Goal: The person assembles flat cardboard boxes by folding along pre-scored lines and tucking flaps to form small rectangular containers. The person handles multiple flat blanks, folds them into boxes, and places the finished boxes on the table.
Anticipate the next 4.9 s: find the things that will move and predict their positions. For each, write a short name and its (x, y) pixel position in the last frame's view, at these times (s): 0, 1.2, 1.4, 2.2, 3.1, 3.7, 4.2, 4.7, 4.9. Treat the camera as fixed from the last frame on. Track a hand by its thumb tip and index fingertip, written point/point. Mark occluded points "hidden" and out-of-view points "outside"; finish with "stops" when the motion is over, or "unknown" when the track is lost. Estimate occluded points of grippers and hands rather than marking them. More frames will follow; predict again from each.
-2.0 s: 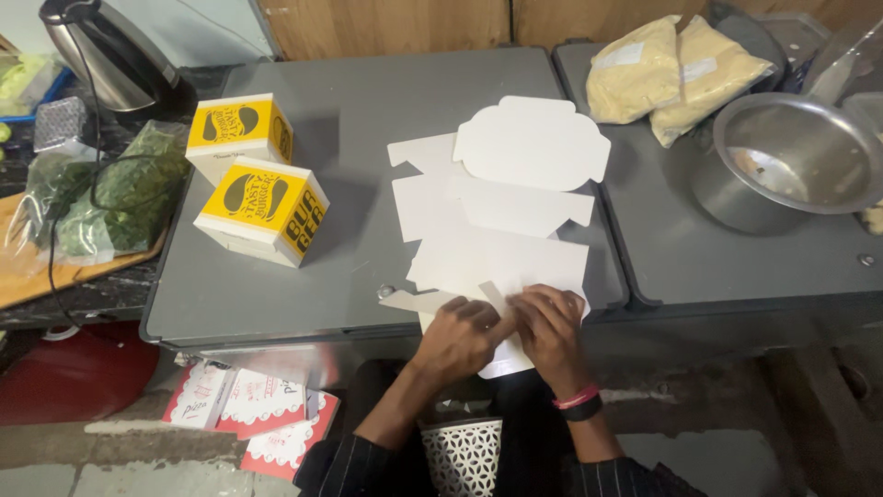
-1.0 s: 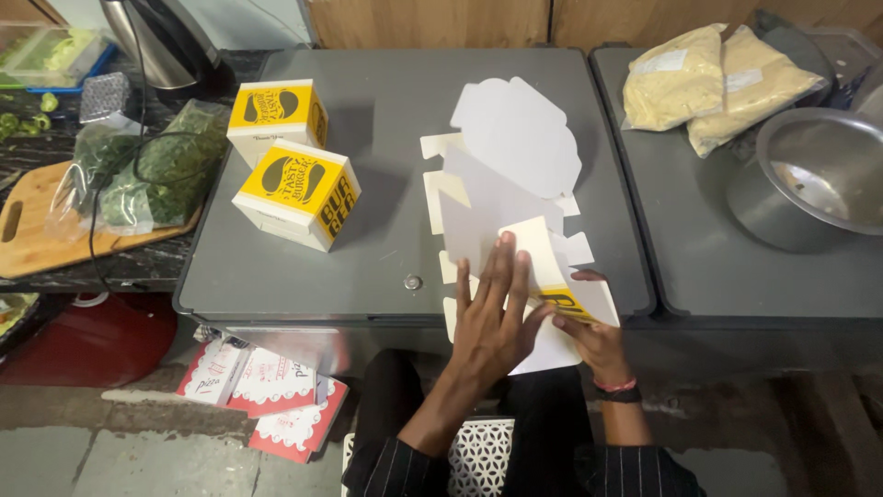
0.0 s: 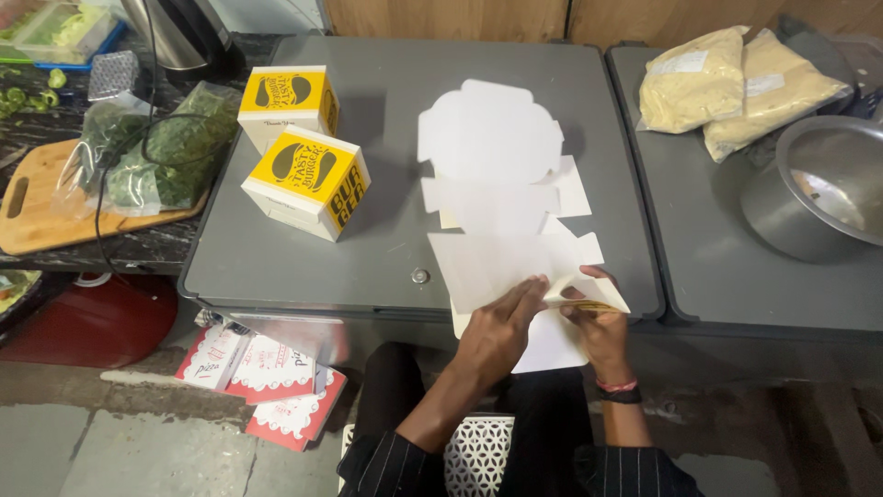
white die-cut cardboard burger box blank: (502, 218) (525, 258) (527, 251) (491, 269) (480, 274) (482, 272) (475, 260) (471, 271) (473, 271)
left hand: (532, 305)/(542, 278) (518, 373)/(525, 328) (533, 384)/(526, 334) (578, 348)/(578, 322) (498, 359)/(514, 311) (492, 362)/(512, 312) (505, 302)/(506, 288) (511, 313)/(499, 257) (512, 315)/(500, 257)
right hand: (562, 307)/(582, 270) (692, 331)/(725, 315) (600, 378)/(642, 342) (594, 350)/(624, 340) (564, 384)/(548, 324) (600, 342)/(578, 326) (546, 308)/(540, 287) (548, 314)/(531, 255) (551, 315)/(545, 256)

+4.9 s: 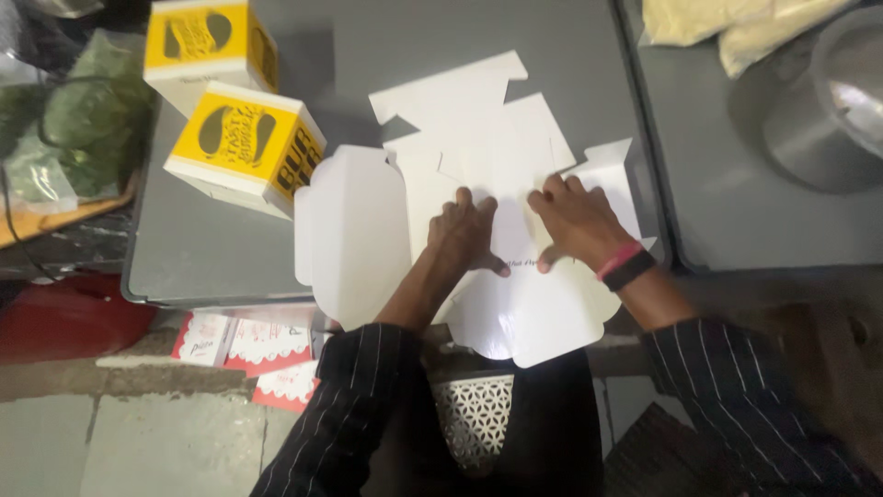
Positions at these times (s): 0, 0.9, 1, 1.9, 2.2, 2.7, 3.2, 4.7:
white die-cut cardboard burger box blank: (458, 232) (461, 216) (466, 215) (469, 251) (467, 263) (475, 246) (487, 226) (491, 221)
left hand: (505, 277)/(487, 212) (481, 282)/(503, 279) (469, 295)/(506, 274) (503, 249)/(504, 214) (494, 249)/(504, 219) (451, 326)/(458, 260) (434, 276)/(447, 264) (453, 237)/(456, 234)
right hand: (546, 273)/(537, 208) (538, 199)/(528, 136) (548, 202)/(542, 161) (554, 265)/(544, 229) (563, 263)/(543, 232) (582, 225)/(562, 196) (475, 295)/(468, 270) (464, 207)/(452, 181)

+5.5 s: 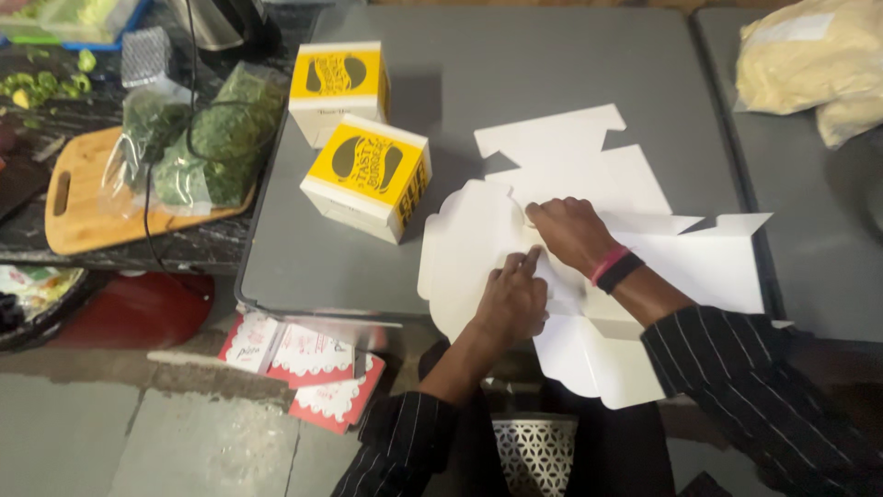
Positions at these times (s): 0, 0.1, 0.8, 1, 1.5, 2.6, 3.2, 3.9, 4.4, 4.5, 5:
white die-cut cardboard burger box blank: (586, 269) (587, 271) (579, 276) (578, 273) (581, 275) (585, 234) (585, 218) (580, 232) (592, 228) (592, 229) (570, 224)
left hand: (544, 315)/(536, 299) (542, 322)/(537, 303) (528, 323)/(509, 299) (523, 325)/(512, 294) (477, 235)/(464, 198) (694, 427)/(683, 444) (638, 325)/(631, 272) (648, 296)/(647, 264) (644, 288)/(647, 253) (650, 267)/(677, 229) (573, 320)/(601, 299)
right hand: (544, 229)/(537, 219) (545, 256)/(543, 239) (565, 272)/(554, 234) (576, 272)/(552, 233) (736, 372)/(727, 332) (667, 322)/(675, 300) (665, 306)/(672, 271) (658, 359)/(652, 308) (641, 342)/(662, 303) (658, 311)/(671, 285) (684, 246)/(682, 230)

